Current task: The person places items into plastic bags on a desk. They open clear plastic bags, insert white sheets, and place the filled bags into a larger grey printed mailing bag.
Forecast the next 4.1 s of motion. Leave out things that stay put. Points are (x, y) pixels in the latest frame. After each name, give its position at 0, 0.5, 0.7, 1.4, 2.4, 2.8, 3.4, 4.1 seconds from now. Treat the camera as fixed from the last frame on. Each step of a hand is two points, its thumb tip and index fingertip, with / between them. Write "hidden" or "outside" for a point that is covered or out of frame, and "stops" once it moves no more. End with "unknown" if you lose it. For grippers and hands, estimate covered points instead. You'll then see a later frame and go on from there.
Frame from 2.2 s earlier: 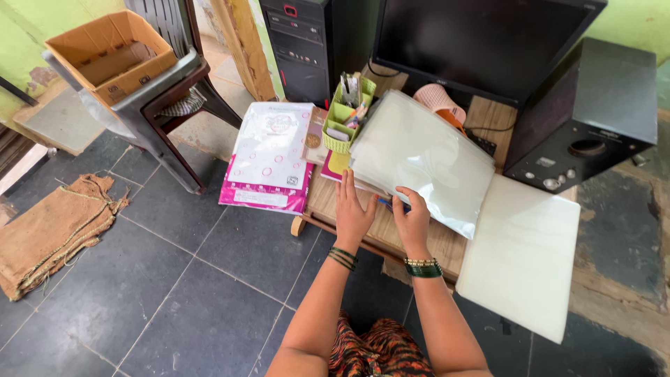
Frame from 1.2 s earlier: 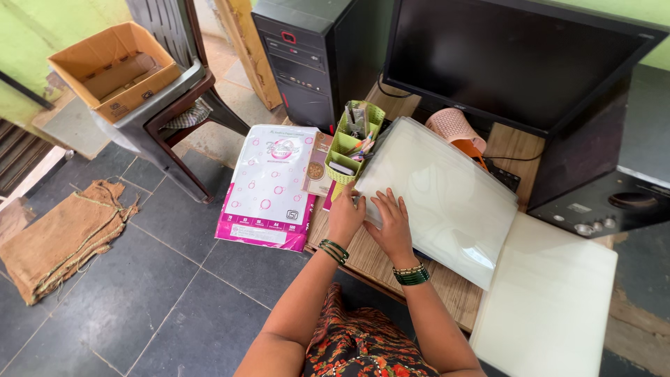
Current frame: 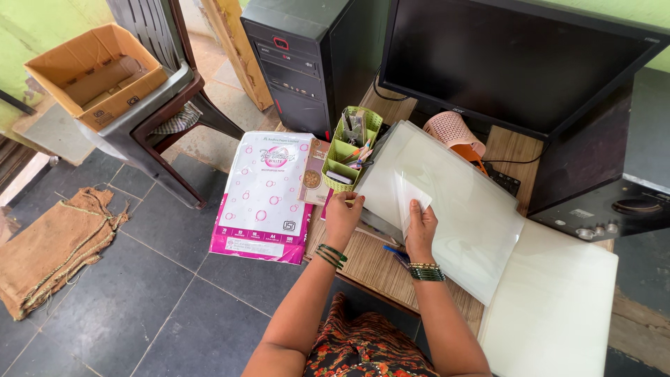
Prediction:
bunch of translucent white plastic sheets: (444, 206) (447, 206) (449, 205) (449, 202) (446, 202) (447, 201) (435, 193) (425, 186)
left hand: (361, 197)/(354, 196) (374, 195)/(365, 190) (387, 195)/(375, 190) (388, 196)/(374, 190) (374, 194)/(368, 190) (376, 196)/(370, 187) (366, 196)/(357, 187) (363, 200)/(364, 199)
right hand: (414, 199)/(407, 200) (414, 199)/(406, 198) (411, 193)/(404, 193) (387, 203)/(391, 194) (409, 197)/(402, 208) (403, 199)/(399, 207) (379, 197)/(383, 189) (365, 201)/(373, 189)

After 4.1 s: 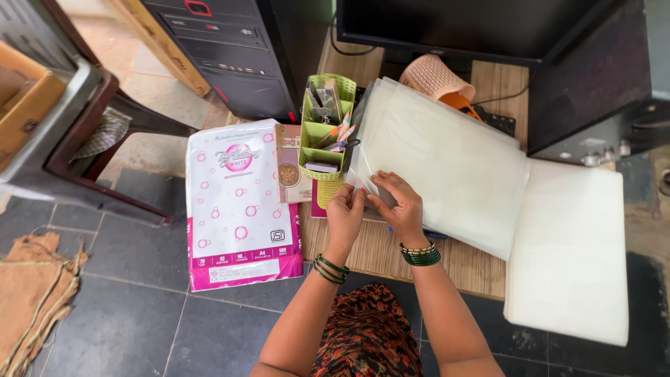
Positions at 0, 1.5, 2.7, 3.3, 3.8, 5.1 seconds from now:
bunch of translucent white plastic sheets: (440, 165) (444, 178) (457, 168) (467, 189) (492, 185) outside
left hand: (362, 190)/(362, 189) (360, 196)/(361, 196) (417, 230)/(411, 180) (410, 199)/(410, 174) (438, 196)/(440, 188) (664, 261)/(655, 253)
right hand: (368, 195)/(374, 179) (365, 207)/(373, 187) (450, 196)/(437, 191) (411, 200)/(432, 172) (526, 198)/(618, 174) outside

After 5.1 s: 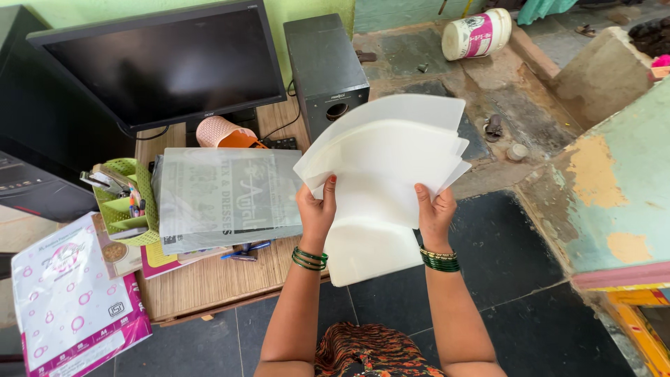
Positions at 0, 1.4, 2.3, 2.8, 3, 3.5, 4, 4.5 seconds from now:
bunch of translucent white plastic sheets: (382, 157) (385, 177) (360, 205) (359, 205) (359, 205) (363, 212) stops
left hand: (333, 178)/(332, 175) (334, 199)/(328, 187) (332, 223)/(330, 188) (328, 218)/(324, 196) (331, 223)/(325, 198) (351, 220)/(339, 203) (359, 236)/(348, 215) (356, 239)/(345, 220)
right hand: (419, 187)/(423, 180) (394, 193)/(395, 191) (376, 197)/(390, 172) (378, 195)/(388, 171) (379, 196)/(390, 171) (359, 209)/(368, 186) (358, 209)/(366, 192) (361, 211)/(368, 200)

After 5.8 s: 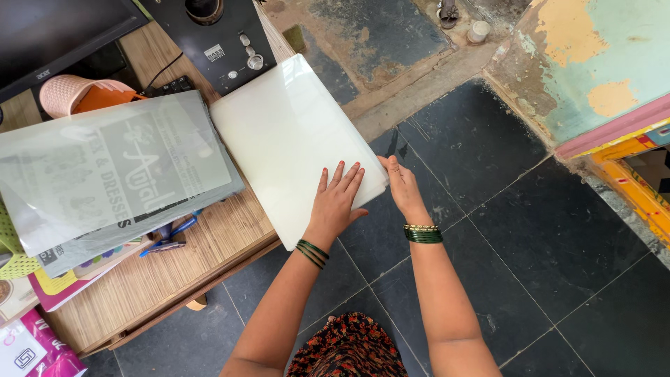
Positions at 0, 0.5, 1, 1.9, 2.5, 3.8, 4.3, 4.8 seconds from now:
left hand: (365, 217)/(362, 169) (370, 207)/(365, 175) (343, 184)/(317, 160) (308, 117)/(277, 102) (312, 108)/(279, 96) (262, 171)/(230, 181) (271, 176)/(237, 176) (225, 189)/(187, 189)
right hand: (392, 159)/(377, 159) (389, 161)/(382, 154) (372, 152)/(376, 140) (325, 92)/(339, 68) (314, 93)/(325, 71) (258, 180)/(247, 149) (260, 179)/(250, 151) (254, 174)/(245, 149)

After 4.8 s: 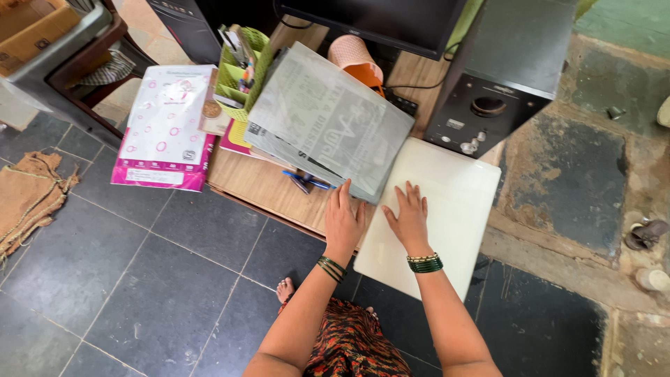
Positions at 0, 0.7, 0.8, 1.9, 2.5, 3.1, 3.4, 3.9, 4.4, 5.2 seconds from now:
thin clear plastic sheet: (330, 118) (330, 118) (335, 117) (327, 131) (415, 175) (453, 215) (445, 231) stops
left hand: (362, 203)/(346, 179) (283, 148)/(265, 125) (276, 145)/(259, 121) (291, 143)/(292, 121) (338, 207)/(369, 193) (413, 174)/(422, 157) (414, 190)/(416, 175) (422, 205)/(421, 183) (429, 218)/(425, 196) (436, 228)/(424, 196)
right hand: (383, 207)/(397, 187) (305, 156)/(317, 133) (302, 149)/(315, 129) (295, 166)/(302, 144) (407, 203)/(428, 186) (490, 251)/(489, 249) (483, 254)/(487, 254) (476, 249)/(498, 241) (440, 240)/(462, 227) (478, 235)/(493, 235)

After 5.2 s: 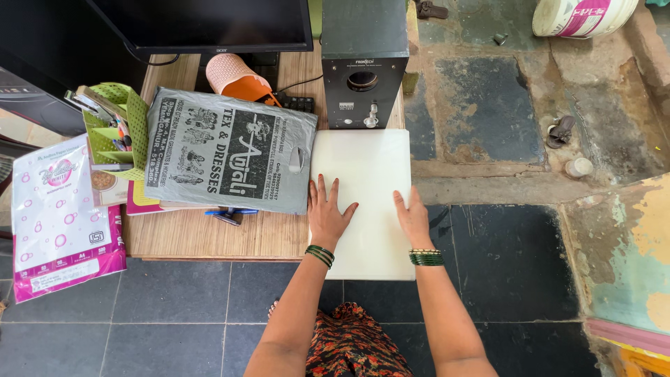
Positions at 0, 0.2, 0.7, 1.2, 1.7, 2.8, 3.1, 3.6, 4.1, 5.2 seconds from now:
left hand: (357, 204)/(335, 179) (357, 204)/(336, 182) (351, 198)/(331, 179) (358, 190)/(323, 161) (356, 189)/(326, 159) (342, 193)/(334, 173) (338, 198)/(331, 183) (320, 219)/(314, 208) (221, 202)/(210, 175) (175, 182)/(187, 172)
right hand: (396, 194)/(412, 188) (397, 193)/(408, 186) (379, 196)/(413, 177) (371, 178)/(409, 156) (372, 175)/(412, 151) (369, 186)/(380, 170) (367, 187)/(376, 173) (363, 188)/(372, 185) (290, 179)/(318, 155) (218, 193)/(215, 185)

